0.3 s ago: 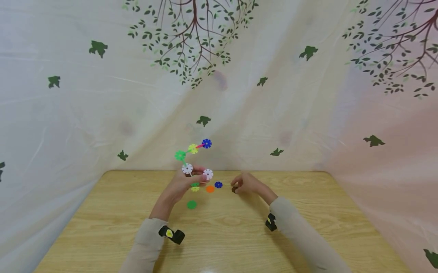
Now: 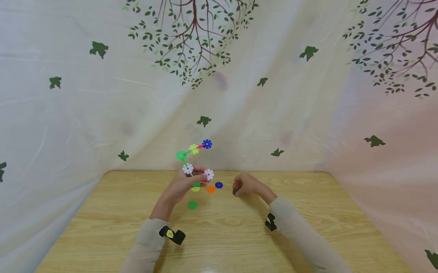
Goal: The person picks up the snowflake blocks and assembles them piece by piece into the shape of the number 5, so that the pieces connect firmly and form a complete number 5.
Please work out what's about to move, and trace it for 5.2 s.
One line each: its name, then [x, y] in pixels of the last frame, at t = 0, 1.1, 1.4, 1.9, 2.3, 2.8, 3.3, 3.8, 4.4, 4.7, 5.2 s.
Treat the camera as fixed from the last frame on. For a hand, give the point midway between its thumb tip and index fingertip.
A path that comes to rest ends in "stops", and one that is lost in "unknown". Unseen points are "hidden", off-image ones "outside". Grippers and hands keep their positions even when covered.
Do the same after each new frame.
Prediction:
multicolored snowflake block chain: [188, 168] [188, 169] [190, 169] [188, 169] [189, 170] [189, 170] [194, 180] [193, 202] [186, 215] stops
brown snowflake block: [235, 191] [217, 174] [218, 174] [217, 175] [218, 175] [218, 175] [221, 174] [217, 189] [208, 200] [207, 199] [204, 195]
left hand: [207, 174] [208, 173] [209, 172] [209, 172] [210, 172] [201, 165] [194, 165] [187, 189] [180, 202] [171, 187] [196, 194]
right hand: [236, 192] [221, 174] [219, 175] [218, 176] [217, 175] [217, 175] [221, 174] [217, 190] [208, 200] [207, 199] [203, 195]

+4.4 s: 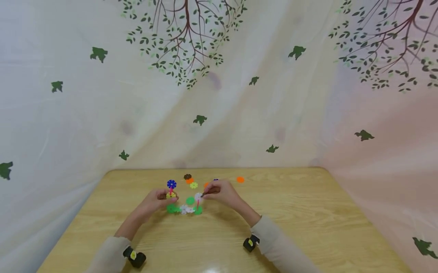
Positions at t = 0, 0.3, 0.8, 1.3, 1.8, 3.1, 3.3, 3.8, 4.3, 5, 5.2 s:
multicolored snowflake block chain: [184, 209] [182, 209] [182, 208] [176, 209] [176, 208] [189, 202] [189, 201] [189, 202] stops
brown snowflake block: [205, 194] [203, 193] [201, 190] [194, 190] [192, 187] [205, 183] [206, 181] [206, 184] stops
green snowflake block: [190, 201] [190, 201] [190, 201] [190, 201] [191, 200] [213, 176] [213, 176] [212, 179] [211, 179] stops
left hand: [178, 198] [170, 183] [193, 189] [190, 192] [188, 189] [202, 183] [203, 183] [205, 183] stops
right hand: [204, 195] [204, 194] [200, 190] [199, 192] [194, 197] [215, 175] [214, 175] [214, 178] [212, 178] stops

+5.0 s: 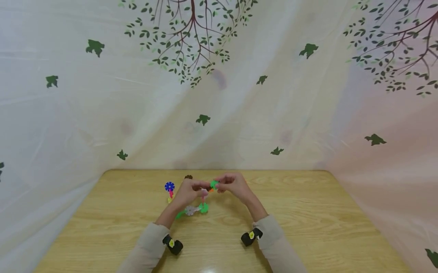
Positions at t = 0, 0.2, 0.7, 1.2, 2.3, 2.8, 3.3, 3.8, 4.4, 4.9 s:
orange snowflake block: [245, 182] [245, 182] [245, 182] [245, 182] [242, 185] [229, 182] [218, 181] [214, 183] stops
right hand: [215, 183] [215, 184] [214, 183] [234, 172] [243, 186] [230, 182] [219, 181] [215, 183] stops

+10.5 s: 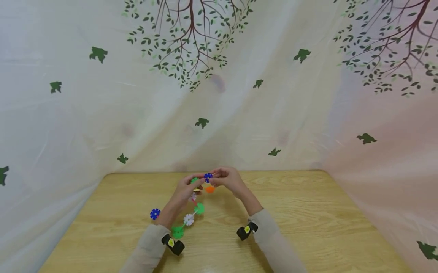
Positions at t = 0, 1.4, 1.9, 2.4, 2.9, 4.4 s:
multicolored snowflake block chain: [189, 219] [197, 211] [196, 213] [196, 214] [197, 215] [193, 217]
green snowflake block: [194, 180] [192, 188] [192, 190] [191, 191] [192, 192] [185, 194]
blue snowflake block: [208, 177] [200, 176] [198, 178] [199, 179] [199, 179] [193, 180]
orange snowflake block: [210, 190] [213, 190] [211, 179] [207, 179] [207, 179] [200, 183]
left hand: [205, 177] [199, 174] [199, 176] [199, 176] [200, 177] [194, 178]
right hand: [210, 177] [213, 191] [212, 179] [208, 178] [207, 179] [200, 190]

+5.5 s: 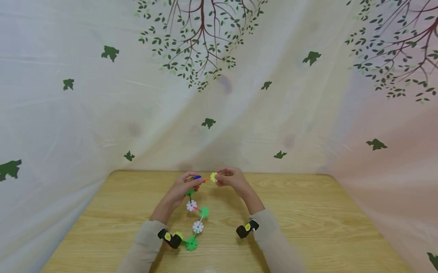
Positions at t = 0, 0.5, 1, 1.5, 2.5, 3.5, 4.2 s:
green snowflake block: [191, 193] [191, 192] [193, 194] [191, 192] [182, 192] [181, 195] [185, 198]
blue snowflake block: [197, 177] [198, 178] [200, 179] [196, 177] [187, 176] [186, 180] [190, 184]
orange snowflake block: [206, 180] [206, 180] [207, 182] [204, 179] [195, 176] [193, 178] hidden
yellow snowflake block: [214, 177] [214, 179] [213, 181] [210, 179] [201, 176] stops
right hand: [216, 175] [215, 176] [216, 179] [213, 177] [206, 179] [201, 181] [211, 174]

